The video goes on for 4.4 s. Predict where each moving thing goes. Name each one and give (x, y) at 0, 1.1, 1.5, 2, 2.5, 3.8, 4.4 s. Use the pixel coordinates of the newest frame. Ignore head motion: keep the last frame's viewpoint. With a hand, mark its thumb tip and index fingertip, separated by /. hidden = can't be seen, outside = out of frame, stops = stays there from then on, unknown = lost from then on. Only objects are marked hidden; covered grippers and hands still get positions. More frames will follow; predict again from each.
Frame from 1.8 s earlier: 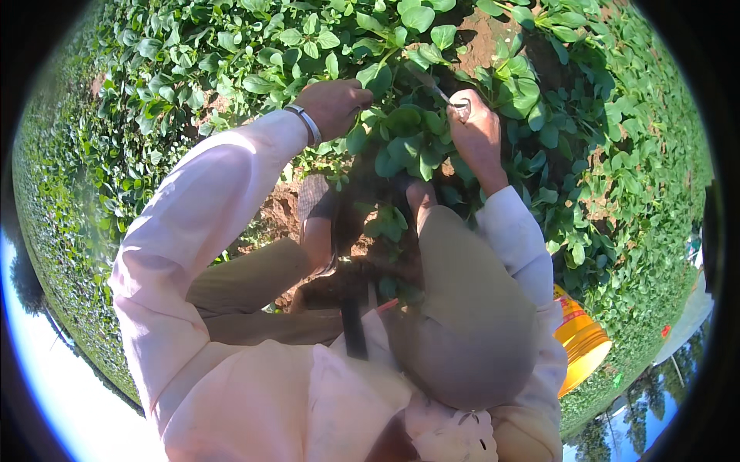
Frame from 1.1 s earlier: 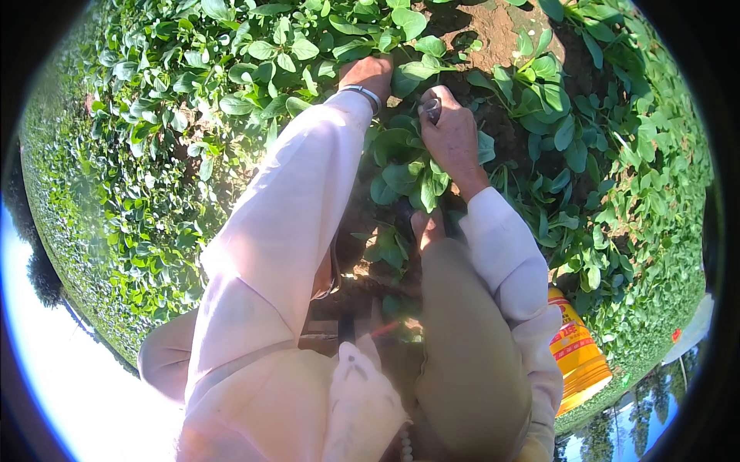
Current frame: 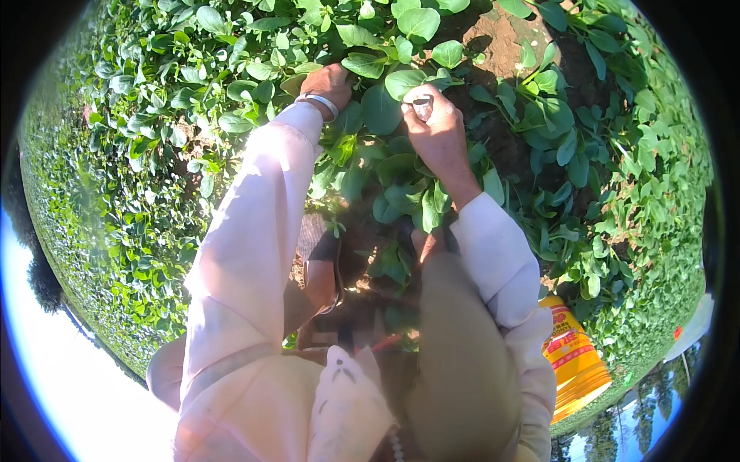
small metal weeding hoe: (415, 104) (415, 123) (409, 123) (440, 106) (434, 80) (453, 64) (453, 78)
bunch of thin-stemmed weeds: hidden hidden hidden (351, 117) (368, 101) (385, 44) (388, 31)
left hand: (345, 82)/(344, 75) (345, 112)/(352, 88) (365, 148)/(362, 133) (334, 117)/(337, 106) (357, 98)/(357, 91) (378, 53)/(382, 38) (389, 40)/(387, 32)
right hand: (405, 110)/(412, 103) (406, 133)/(412, 123) (417, 135)/(423, 127) (449, 117)/(451, 119) (439, 94)/(444, 94) (470, 74)/(471, 65) (458, 86)/(464, 82)

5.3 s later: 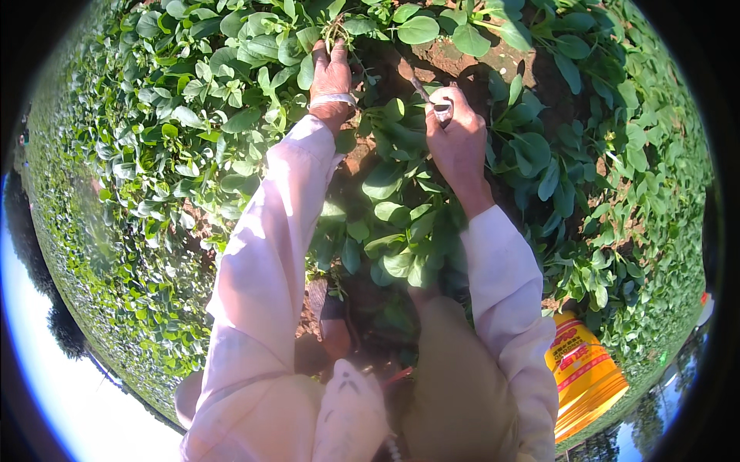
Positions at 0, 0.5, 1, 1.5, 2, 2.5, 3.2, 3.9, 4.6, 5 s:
small metal weeding hoe: (423, 92) (424, 87) (461, 80) (468, 94) (434, 77) (427, 72) (427, 37) (406, 39) (385, 34) (431, 50)
bunch of thin-stemmed weeds: (335, 31) (392, 33) (421, 64) (323, 18) (313, 27) (309, 27) (361, 6) (340, 3) (339, 7) (313, 5)
left hand: (342, 43)/(324, 38) (387, 42)/(377, 45) (421, 74)/(411, 59) (334, 20)/(342, 22) (318, 30)/(324, 31) (330, 27)/(333, 20) (363, 28)/(359, 22) (335, 8)/(329, 10) (342, 7)/(334, 18) (303, 3)/(313, 5)
right hand: (432, 109)/(439, 104) (423, 93)/(429, 84) (466, 90)/(471, 92) (476, 109)/(479, 113) (444, 98)/(450, 96) (435, 83)/(439, 86) (440, 56)/(446, 51) (417, 46)/(422, 41) (387, 45)/(393, 37) (440, 69)/(444, 72)

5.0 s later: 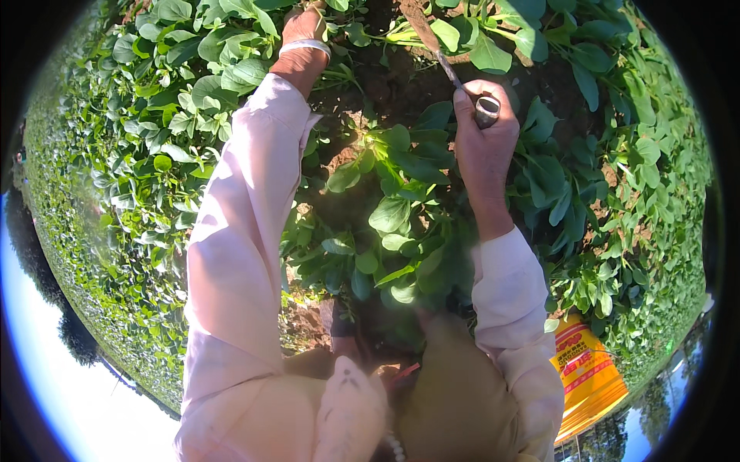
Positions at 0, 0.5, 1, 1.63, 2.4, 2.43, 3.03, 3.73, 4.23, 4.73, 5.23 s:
small metal weeding hoe: (450, 72) (421, 104) (421, 96) (421, 104) (496, 150) (493, 150) (411, 123) (388, 101) (368, 88) (380, 113) (354, 78)
bunch of thin-stemmed weeds: (314, 9) (327, 26) (367, 30) (344, 33) (419, 56) (426, 64) (271, 42) (328, 53) (203, 95) (341, 52) (286, 41)
left hand: (303, 8)/(314, 9) (322, 4)/(324, 23) (357, 60)/(355, 45) (353, 60)/(345, 41) (419, 84)/(421, 74) (418, 87)/(416, 76) (285, 51)/(287, 55) (332, 68)/(330, 57) (221, 91)/(219, 82) (323, 49)/(325, 46) (295, 56)/(290, 48)
right hand: (459, 95)/(463, 98) (433, 127)/(442, 119) (421, 105)/(428, 94) (428, 112)/(434, 110) (502, 176)/(504, 181) (499, 177)/(501, 182) (424, 141)/(433, 137) (397, 115)/(401, 102) (379, 109)/(387, 96) (378, 119)/(384, 108) (352, 89)/(358, 79)

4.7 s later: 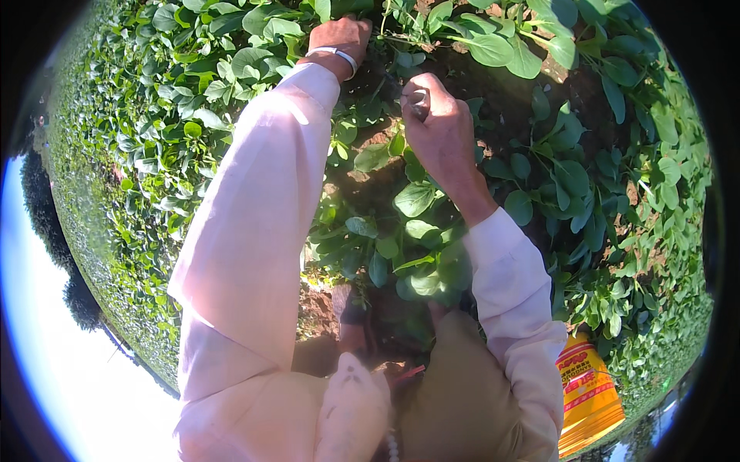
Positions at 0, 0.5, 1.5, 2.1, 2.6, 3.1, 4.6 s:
small metal weeding hoe: (409, 99) (384, 64) (426, 26) (394, 39) (376, 65) (430, 76) (405, 137)
bunch of thin-stemmed weeds: (372, 40) (318, 27) (289, 29) (366, 19) (357, 22) (257, 30) (346, 71)
left hand: (355, 36)/(356, 33) (326, 42)/(321, 35) (312, 33)/(305, 27) (352, 21)/(350, 15) (348, 22)/(341, 32) (279, 45)/(279, 37) (339, 87)/(337, 73)
right hand: (407, 105)/(414, 94) (382, 75)/(389, 66) (431, 36)/(436, 35) (393, 46)/(400, 39) (385, 71)/(389, 62) (441, 93)/(447, 92) (407, 142)/(412, 131)

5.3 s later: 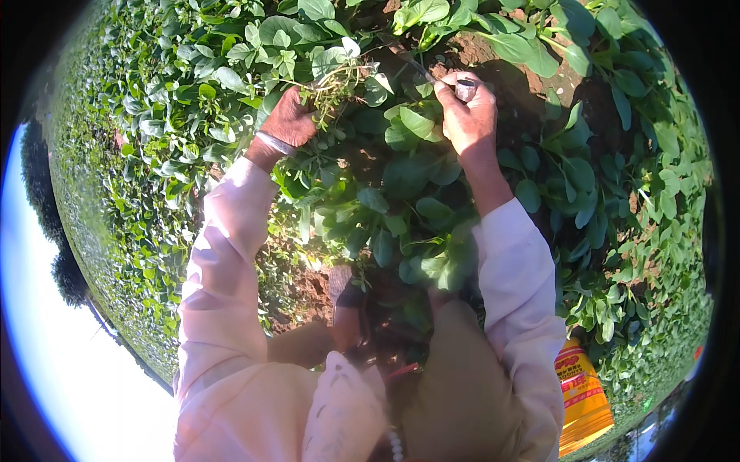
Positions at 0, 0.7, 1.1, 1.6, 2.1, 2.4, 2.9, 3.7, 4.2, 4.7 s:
small metal weeding hoe: (430, 76) (409, 86) (419, 90) (428, 145) (416, 143) (405, 136) (413, 146) (385, 131) (393, 157) (389, 137)
bunch of thin-stemmed weeds: (335, 85) (369, 65) (381, 66) (373, 123) (368, 114) (364, 137) (364, 108) (348, 93) (351, 90) (354, 87)
left hand: (332, 111)/(341, 86) (363, 79)/(356, 77) (365, 61)/(366, 57) (358, 152)/(364, 140) (346, 119)/(359, 105) (344, 154)/(357, 138) (342, 104)/(350, 85) (332, 95)/(327, 89) (337, 95)/(332, 89) (342, 94)/(337, 85)
right hand: (435, 85)/(442, 83) (408, 91)/(414, 84) (420, 101)/(425, 91) (430, 158)/(433, 144) (419, 155)/(423, 144) (422, 157)/(424, 147) (414, 157)/(418, 148) (379, 142)/(388, 128) (391, 166)/(395, 151) (389, 140)/(392, 131)

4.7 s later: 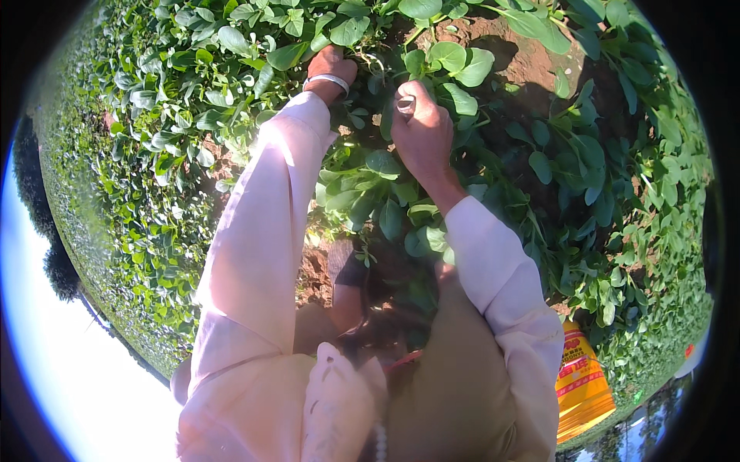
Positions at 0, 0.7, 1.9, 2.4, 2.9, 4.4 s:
small metal weeding hoe: (400, 103) (409, 104) (382, 125) (376, 118) (374, 120) (371, 102)
bunch of thin-stemmed weeds: (360, 57) (310, 82) (322, 76) (331, 78) (338, 79) (304, 82)
left hand: (347, 63)/(342, 55) (299, 95)/(301, 80) (315, 87)/(300, 76) (326, 92)/(313, 82) (333, 91)/(316, 83) (294, 98)/(292, 93)
right hand: (399, 106)/(404, 97) (418, 121)/(425, 117) (395, 139)/(396, 129) (385, 133)/(389, 125) (383, 140)/(387, 127) (386, 105)/(390, 100)

